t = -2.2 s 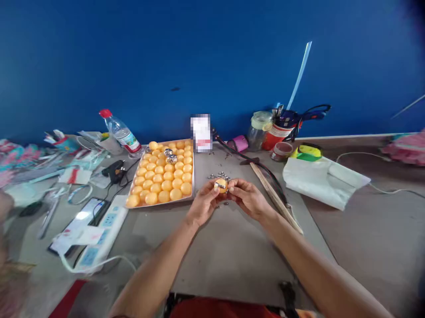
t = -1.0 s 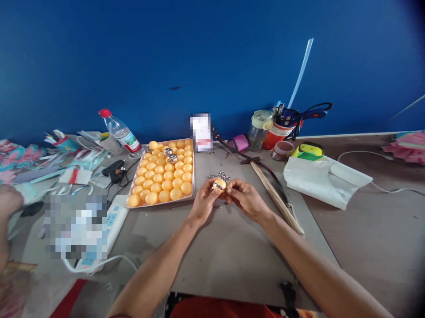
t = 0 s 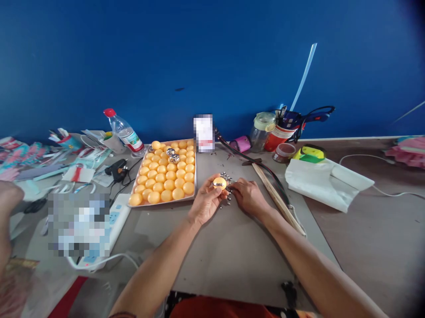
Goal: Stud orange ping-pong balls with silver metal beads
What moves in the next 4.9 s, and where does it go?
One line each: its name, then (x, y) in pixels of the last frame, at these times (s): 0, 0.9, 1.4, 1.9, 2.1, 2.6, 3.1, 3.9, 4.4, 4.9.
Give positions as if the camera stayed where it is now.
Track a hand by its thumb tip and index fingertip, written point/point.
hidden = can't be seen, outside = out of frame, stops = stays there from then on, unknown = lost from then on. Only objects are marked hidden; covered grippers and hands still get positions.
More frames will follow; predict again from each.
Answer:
right hand: (233, 190)/(229, 188) (236, 187)/(233, 189) (232, 184)/(235, 188) (233, 188)/(233, 185) (232, 188)/(234, 188) (230, 190)/(231, 191) (230, 192)/(230, 193) (239, 183)/(237, 182) (238, 185)/(234, 187) (234, 185)/(230, 184)

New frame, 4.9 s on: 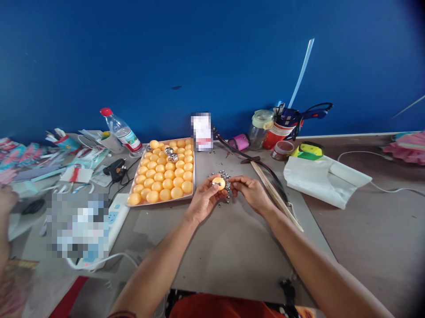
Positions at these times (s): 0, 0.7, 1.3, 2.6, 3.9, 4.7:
right hand: (232, 184)/(229, 182) (227, 188)/(228, 188) (228, 189)/(228, 191) (232, 187)/(228, 183) (240, 180)/(235, 173) (236, 175)/(237, 179)

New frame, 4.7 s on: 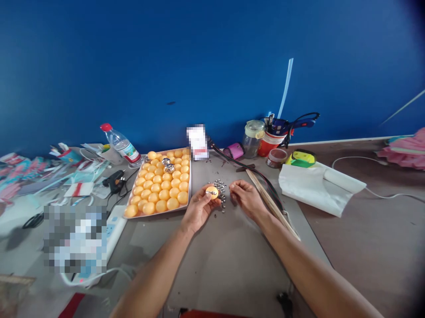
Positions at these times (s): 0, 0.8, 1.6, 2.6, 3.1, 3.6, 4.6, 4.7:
right hand: (231, 185)/(232, 188) (221, 196)/(224, 197) (222, 196)/(225, 192) (239, 191)/(233, 189) (228, 194)/(225, 196) (225, 194)/(227, 194) (221, 197)/(222, 199) (221, 198)/(222, 199)

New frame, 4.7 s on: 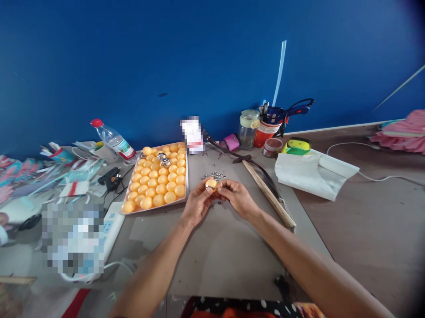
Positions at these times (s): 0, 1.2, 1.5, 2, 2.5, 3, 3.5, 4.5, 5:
right hand: (217, 189)/(219, 190) (228, 181)/(227, 183) (228, 183)/(226, 180) (229, 181)/(227, 182) (230, 189)/(227, 191) (226, 181)/(226, 182) (217, 189)/(219, 190) (218, 190)/(219, 190) (231, 181)/(229, 175)

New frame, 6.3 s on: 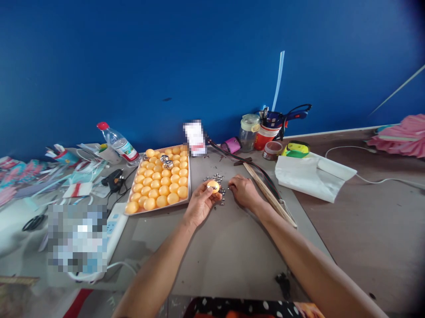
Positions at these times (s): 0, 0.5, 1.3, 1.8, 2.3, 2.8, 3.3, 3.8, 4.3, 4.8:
right hand: (232, 186)/(228, 187) (238, 183)/(233, 184) (233, 191)/(229, 192) (234, 193)/(227, 195) (234, 188)/(229, 176) (223, 192)/(221, 191) (226, 187)/(224, 188) (228, 184)/(228, 184) (226, 188)/(222, 189) (232, 186)/(225, 187)

